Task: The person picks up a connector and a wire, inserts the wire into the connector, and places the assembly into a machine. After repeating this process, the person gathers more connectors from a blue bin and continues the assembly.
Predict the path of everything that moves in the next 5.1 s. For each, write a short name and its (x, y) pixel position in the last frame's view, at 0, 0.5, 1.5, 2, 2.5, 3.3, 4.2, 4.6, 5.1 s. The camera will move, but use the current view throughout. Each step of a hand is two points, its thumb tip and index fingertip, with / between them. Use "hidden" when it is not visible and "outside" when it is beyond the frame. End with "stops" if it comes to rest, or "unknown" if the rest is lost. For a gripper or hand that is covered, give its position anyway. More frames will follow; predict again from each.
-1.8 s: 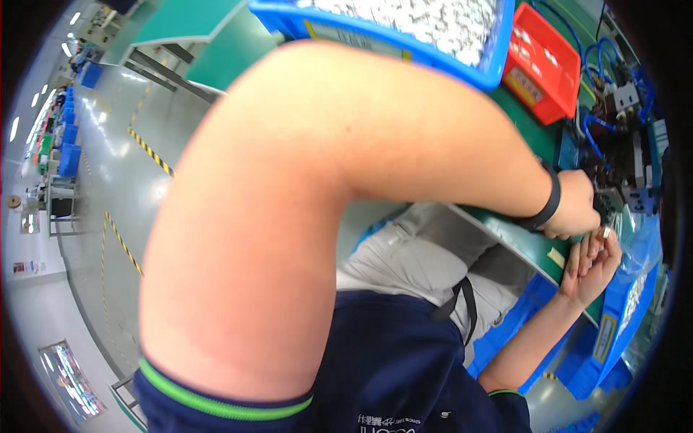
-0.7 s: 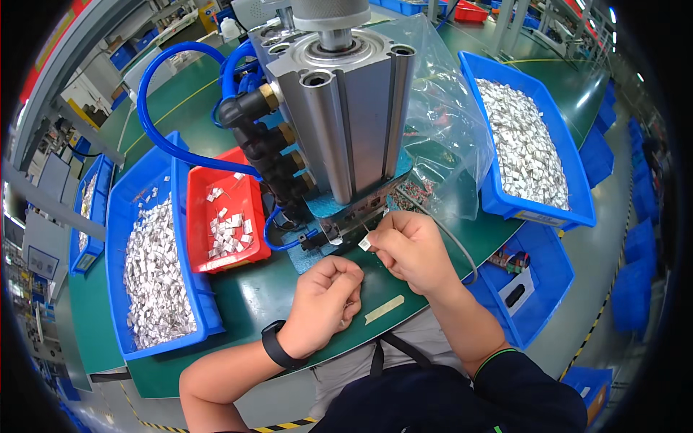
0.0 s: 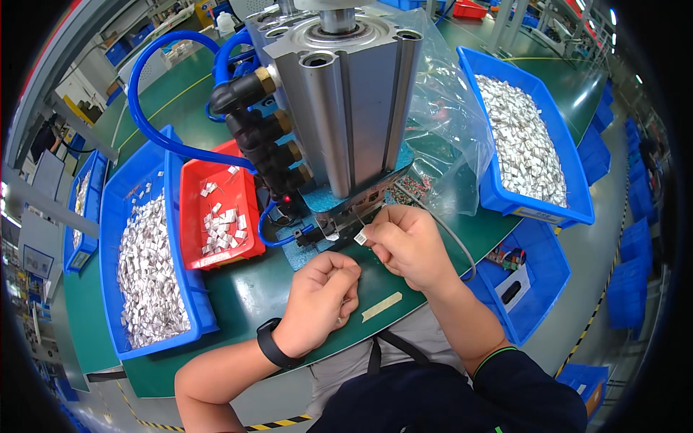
small white connector with wire leads: (361, 237) (361, 243) (365, 261) hidden hidden hidden hidden hidden hidden
small white connector with wire leads: hidden hidden hidden hidden (367, 280) (366, 256) (372, 226) (370, 258) hidden
handful of white connectors: hidden hidden hidden (402, 265) (406, 253) hidden hidden hidden (400, 279)
right hand: (369, 227)/(375, 239) (368, 231)/(370, 238) (369, 246)/(363, 248) (380, 238)/(380, 259) (373, 259)/(375, 261) (371, 256)/(370, 263) (377, 221)/(382, 230) (376, 250)/(380, 257) (374, 256)/(373, 258)

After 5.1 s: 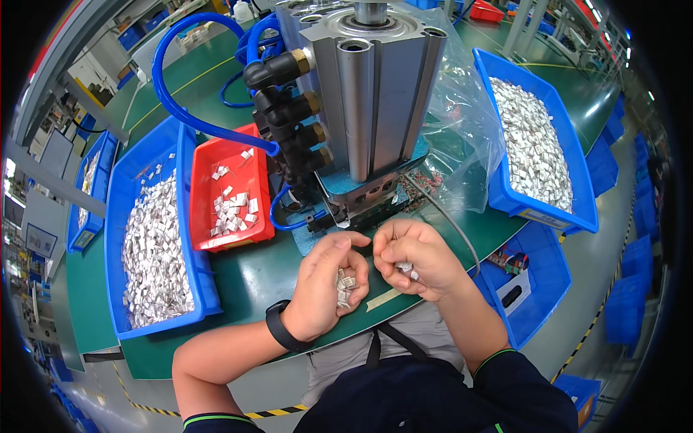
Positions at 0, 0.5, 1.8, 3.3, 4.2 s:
handful of white connectors: (407, 270) (383, 274) hidden (408, 270) (411, 254)
left hand: (344, 240)/(365, 244) (343, 240)/(364, 244) (357, 248)/(372, 241) (343, 240)/(366, 236) (363, 252)/(369, 246)
right hand: (382, 245)/(382, 248) (349, 284)/(345, 277) (390, 213)/(390, 226) (396, 257)/(398, 251) (379, 255)/(380, 257)

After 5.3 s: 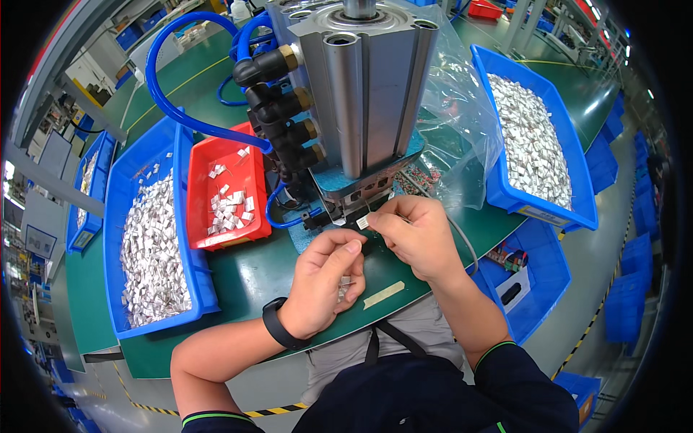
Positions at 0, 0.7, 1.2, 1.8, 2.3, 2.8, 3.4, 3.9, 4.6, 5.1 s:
small white connector with wire leads: (363, 222) (361, 224) (365, 253) hidden hidden hidden hidden hidden hidden hidden
small white connector with wire leads: hidden hidden hidden hidden hidden (350, 241) (340, 248) (353, 242) (366, 234) (364, 229)
handful of white connectors: hidden hidden (399, 248) (397, 260) (383, 275) (420, 229) (407, 245) (404, 249) (404, 238) hidden
left hand: (352, 243)/(362, 241) (351, 244)/(360, 242) (355, 244)/(366, 240) (339, 239)/(357, 234) (347, 239)/(359, 238) (354, 243)/(374, 253) (349, 245)/(355, 239) stops
right hand: (371, 216)/(374, 225) (372, 218)/(373, 229) (371, 252)/(373, 254) (369, 274)/(364, 271) (361, 283)/(359, 280) (388, 233)/(386, 235) (383, 252)/(383, 241) (374, 254)/(370, 250) (372, 235)/(368, 240) (373, 218)/(376, 232)

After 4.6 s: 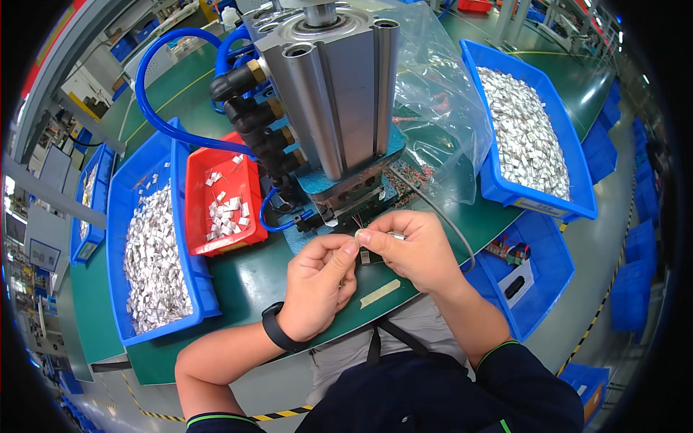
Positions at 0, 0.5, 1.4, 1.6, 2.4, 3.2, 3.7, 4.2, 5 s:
small white connector with wire leads: (365, 257) (365, 257) (365, 257) (365, 257) hidden (364, 240) (369, 219) (368, 214) hidden
handful of white connectors: (397, 236) hidden hidden (394, 232) (419, 250) (397, 241) hidden hidden (394, 265)
left hand: (348, 245)/(356, 243) (345, 243)/(350, 243) (341, 239)/(351, 241) (341, 239)/(351, 239) (365, 272)/(361, 260) (346, 237)/(350, 236) (340, 239)/(346, 239) (344, 241)/(349, 242) (339, 241)/(353, 242)
right hand: (365, 234)/(362, 240) (365, 217)/(370, 231) (362, 215)/(366, 228) (361, 232)/(364, 236) (392, 219)/(391, 225) (366, 241)/(365, 249) (375, 212)/(378, 228) (374, 208)/(378, 224) (367, 241)/(367, 249)

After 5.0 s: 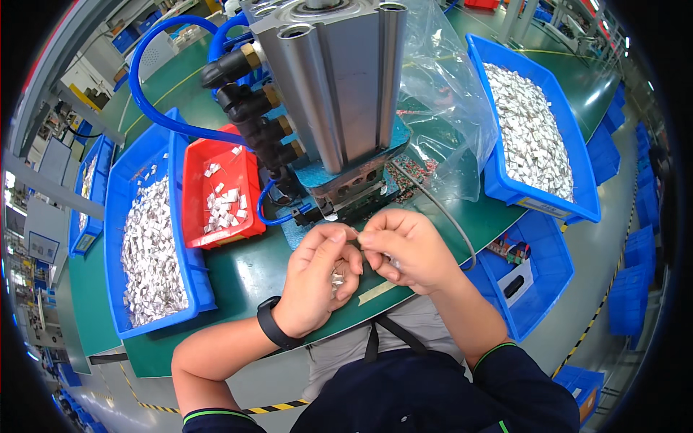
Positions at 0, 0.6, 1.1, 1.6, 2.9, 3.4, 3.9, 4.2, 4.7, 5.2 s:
small white connector with wire leads: hidden hidden (350, 237) (354, 227) (357, 249) (359, 253) hidden hidden hidden hidden
small white connector with wire leads: hidden hidden hidden hidden hidden hidden hidden hidden (371, 263) (354, 245)
handful of white connectors: (394, 262) (388, 255) (400, 234) hidden (393, 236) (393, 238) (393, 241) (378, 262) (401, 234) (394, 233)
left hand: (338, 235)/(352, 237) (336, 237)/(351, 246) (337, 239)/(349, 241) (336, 234)/(345, 236) (345, 239)/(357, 236) (346, 241)/(351, 237) (324, 231)/(352, 232) (335, 236)/(351, 228) (361, 255)/(367, 259) (338, 240)/(346, 242)
right hand: (367, 236)/(367, 244) (357, 266)/(358, 262) (367, 234)/(367, 242) (364, 222)/(361, 229) (363, 241)/(363, 245) (363, 242)/(366, 251) (366, 248)/(365, 250) (351, 269)/(347, 262) (373, 243)/(371, 240) (361, 240)/(362, 242)

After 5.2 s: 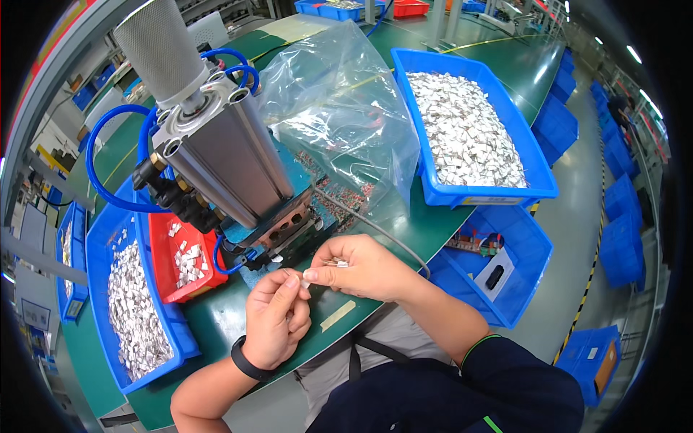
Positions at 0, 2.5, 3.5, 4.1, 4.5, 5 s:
small white connector with wire leads: hidden hidden hidden (321, 280) (308, 274) (300, 258)
handful of white connectors: (339, 263) (342, 285) (322, 288) (335, 252) (341, 260) hidden
left hand: (289, 279)/(297, 279) (283, 275)/(297, 272) (276, 271)/(300, 267) (310, 285)/(316, 284) (296, 279)/(305, 279) (290, 277)/(305, 278)
right hand: (308, 276)/(313, 277) (312, 269)/(317, 273) (299, 298)/(303, 292) (306, 261)/(314, 260) (312, 269)/(315, 276) (307, 247)/(312, 256)

